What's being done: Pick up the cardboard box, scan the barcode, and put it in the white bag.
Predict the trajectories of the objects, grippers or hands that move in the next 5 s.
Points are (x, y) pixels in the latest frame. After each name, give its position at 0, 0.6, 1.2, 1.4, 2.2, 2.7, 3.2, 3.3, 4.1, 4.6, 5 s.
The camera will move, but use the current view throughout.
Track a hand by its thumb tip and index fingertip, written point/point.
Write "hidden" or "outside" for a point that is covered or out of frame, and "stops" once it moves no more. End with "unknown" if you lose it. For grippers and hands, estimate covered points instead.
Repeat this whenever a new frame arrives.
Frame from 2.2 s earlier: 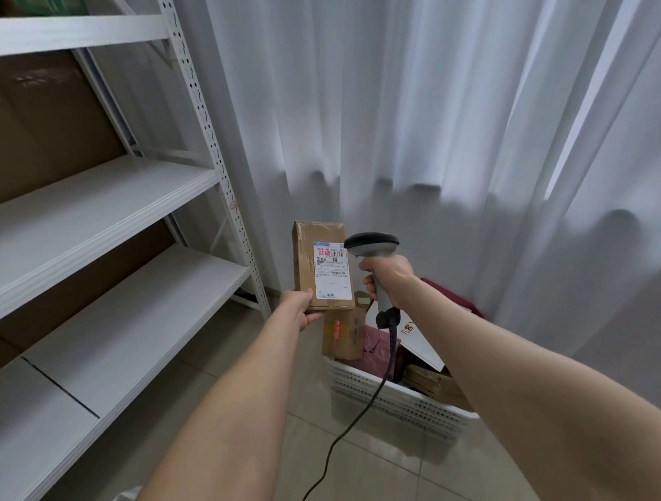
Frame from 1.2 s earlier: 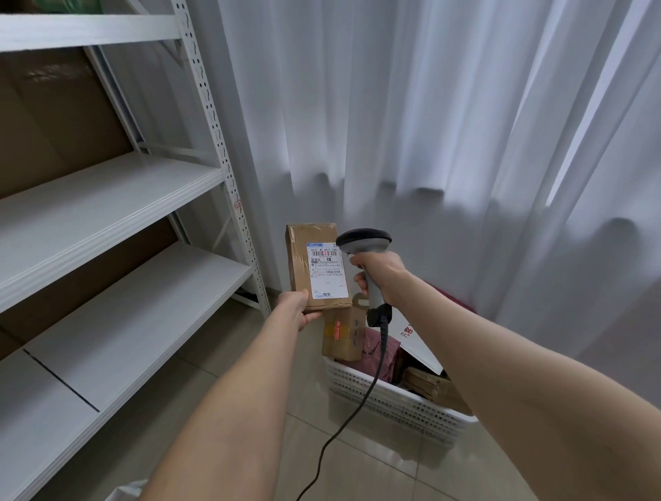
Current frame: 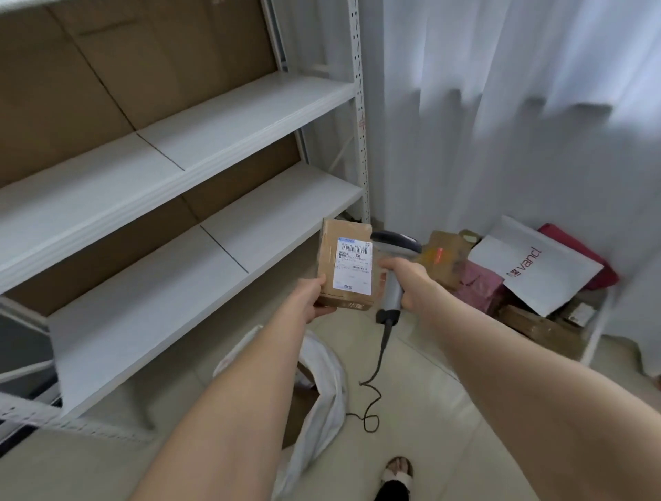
grey and black barcode scanner: (395, 269) (303, 336) (321, 346) (328, 347) (359, 302) (490, 274) (588, 270) (595, 271) (570, 328) (593, 311) (636, 247)
small flat cardboard box with white label: (348, 263) (253, 355) (290, 365) (297, 363) (292, 349) hidden hidden hidden hidden hidden hidden
wide creased cardboard box with white label: (540, 330) (540, 330) (540, 330) (540, 330) (540, 330) (540, 330) (540, 330) (540, 330) (536, 318) (551, 298) (594, 221)
left hand: (327, 277)/(332, 285) (248, 366)/(248, 364) (291, 368)/(286, 366) (298, 371)/(294, 367) (326, 289)/(329, 287) (455, 251)/(456, 248) (544, 253)/(543, 252) (547, 254)/(545, 253) (549, 317)/(535, 324) (561, 291)/(552, 299) (608, 221)/(565, 228)
right hand: (375, 264)/(382, 268) (285, 334)/(295, 336) (310, 346)/(316, 349) (316, 346)/(322, 349) (345, 298)/(349, 300) (473, 263)/(471, 269) (571, 261)/(566, 266) (579, 264)/(577, 267) (559, 315)/(561, 326) (581, 299)/(582, 310) (622, 234)/(620, 243)

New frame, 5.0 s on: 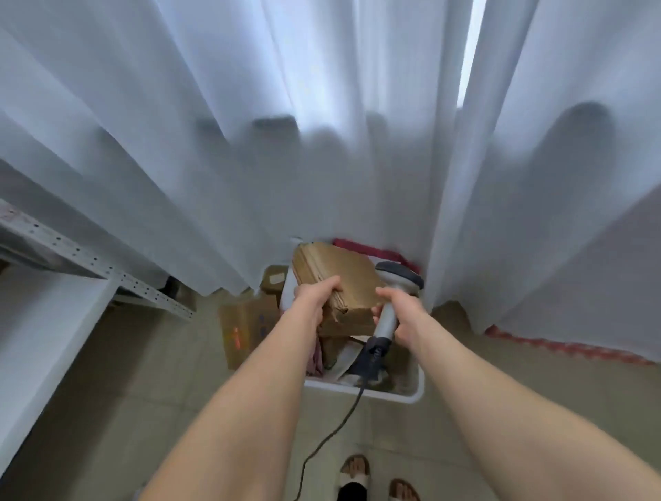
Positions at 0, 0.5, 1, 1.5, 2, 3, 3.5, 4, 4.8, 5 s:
grey and black barcode scanner: (393, 302) (363, 246) (261, 320) (173, 343) (32, 393) outside outside outside outside outside
wide creased cardboard box with white label: (339, 284) (270, 232) (158, 288) (23, 345) (32, 380) outside outside outside outside outside
left hand: (349, 287)/(322, 291) (243, 273)/(237, 211) (145, 333)/(163, 281) outside/(3, 352) outside outside outside outside outside outside
right hand: (373, 293)/(378, 297) (335, 208)/(347, 238) (200, 300)/(228, 308) (120, 340)/(155, 330) (0, 399)/outside outside outside outside outside outside

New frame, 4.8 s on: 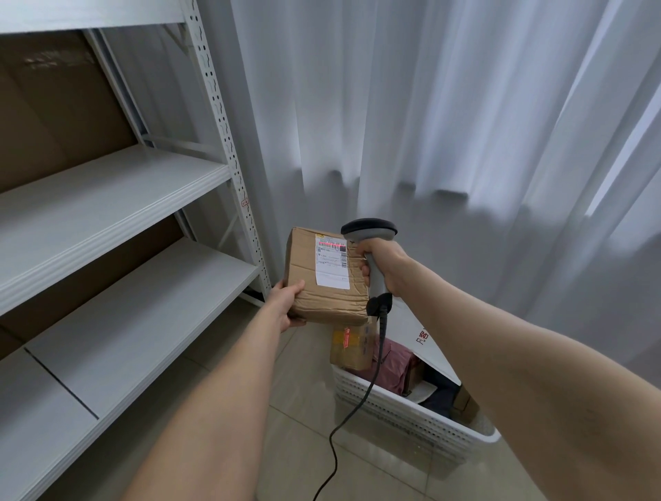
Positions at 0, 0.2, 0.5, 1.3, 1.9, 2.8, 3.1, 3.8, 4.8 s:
grey and black barcode scanner: (375, 255) (374, 257) (370, 272) (280, 497) outside outside outside outside outside
wide creased cardboard box with white label: (327, 276) (327, 277) (324, 281) outside outside outside stops
left hand: (306, 284)/(296, 281) (305, 285)/(295, 282) (301, 288)/(290, 290) outside outside outside outside outside outside
right hand: (357, 255)/(353, 257) (356, 255)/(352, 257) (351, 270)/(352, 273) (242, 495)/(267, 492) outside outside outside outside outside

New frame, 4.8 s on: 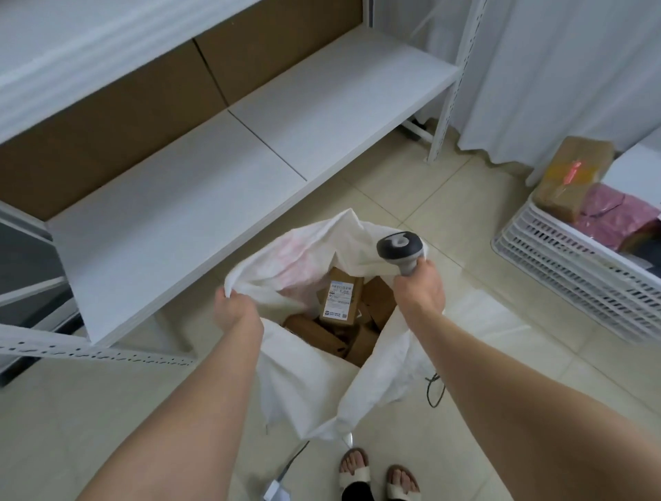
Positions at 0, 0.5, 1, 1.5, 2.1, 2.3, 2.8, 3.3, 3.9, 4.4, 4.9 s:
grey and black barcode scanner: (404, 258) (381, 275) (380, 291) (368, 279) (403, 289) (459, 277) outside outside outside outside (660, 141)
white woven bag: (336, 320) (322, 321) (323, 330) (324, 326) (349, 334) (349, 334) (349, 334) (349, 334) hidden hidden hidden
left hand: (228, 294)/(223, 288) (265, 301)/(233, 298) (277, 335)/(255, 324) (293, 308)/(288, 295) (340, 282)/(337, 270) (386, 254)/(379, 239) outside outside outside (615, 119)/(580, 117) (615, 120)/(587, 132)
right hand: (406, 280)/(411, 264) (384, 296)/(389, 284) (384, 307)/(386, 298) (370, 299)/(370, 290) (389, 296)/(391, 293) (441, 288)/(443, 284) outside outside outside (653, 136)/(651, 145) (646, 135)/(640, 141)

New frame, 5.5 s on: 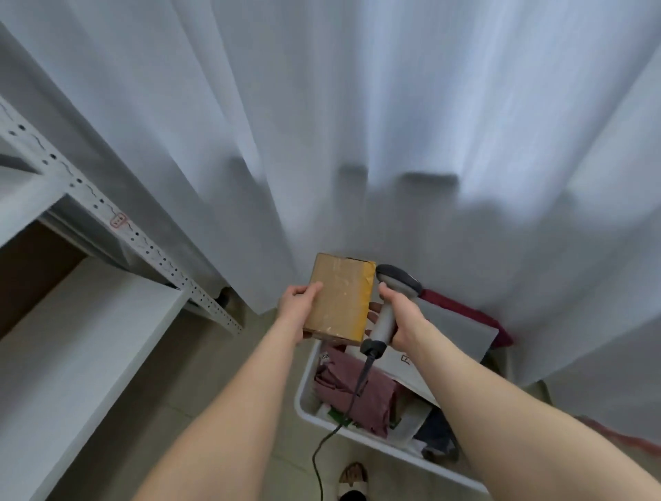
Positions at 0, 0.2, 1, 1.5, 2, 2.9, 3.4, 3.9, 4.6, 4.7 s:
grey and black barcode scanner: (390, 303) (427, 312) (462, 314) (453, 302) (430, 298) (404, 291) (406, 281) (461, 262) (456, 274) (460, 272)
cardboard box with yellow tape and blue print: (339, 299) (361, 298) (358, 281) (334, 289) (329, 265) (328, 248) (319, 243) (286, 228) (304, 239) (308, 241)
left hand: (320, 282)/(314, 291) (330, 291)/(329, 303) (338, 280)/(322, 236) (286, 181)/(309, 225) (288, 252)/(277, 244) (378, 301)/(276, 196) (327, 273)/(280, 219) (158, 206)/(214, 240) (160, 166)/(230, 224) (198, 204)/(237, 245)
right hand: (374, 287)/(374, 298) (403, 286)/(403, 296) (435, 264)/(432, 280) (408, 245)/(407, 265) (374, 283)/(388, 276) (367, 272)/(371, 262) (370, 263)/(374, 259) (447, 197)/(437, 235) (441, 200)/(420, 230) (445, 205)/(429, 230)

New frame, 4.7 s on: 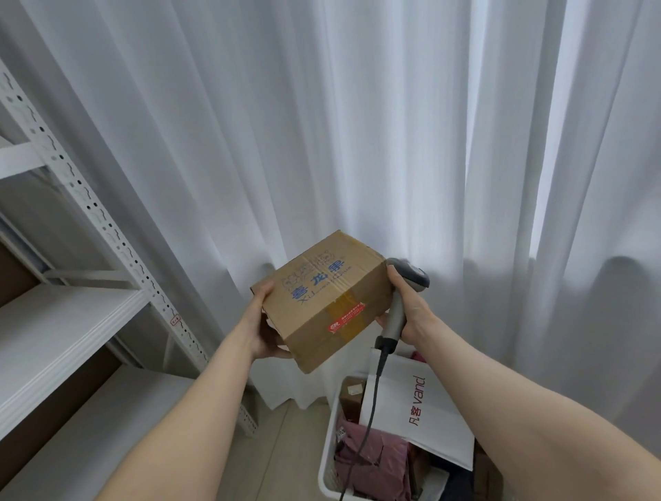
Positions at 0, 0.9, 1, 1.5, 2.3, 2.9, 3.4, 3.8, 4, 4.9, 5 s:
grey and black barcode scanner: (400, 300) (408, 310) (406, 312) (371, 329) (368, 324) (364, 324) (346, 341) (317, 402) (289, 471) outside outside
cardboard box with yellow tape and blue print: (325, 300) (346, 334) (346, 332) (329, 323) (328, 312) (323, 313) (300, 348) (253, 439) outside outside outside
left hand: (280, 281)/(290, 305) (330, 335)/(303, 286) (331, 341)/(305, 286) (326, 351)/(299, 292) (325, 341)/(297, 286) (318, 341)/(291, 286) (298, 357)/(263, 311) (212, 410)/(185, 408) outside outside outside
right hand: (383, 269)/(384, 285) (387, 295)/(400, 299) (385, 299)/(397, 302) (354, 332)/(352, 331) (351, 326)/(346, 328) (348, 328)/(344, 325) (325, 344)/(331, 342) (291, 406)/(308, 398) (256, 487)/(282, 464) outside outside

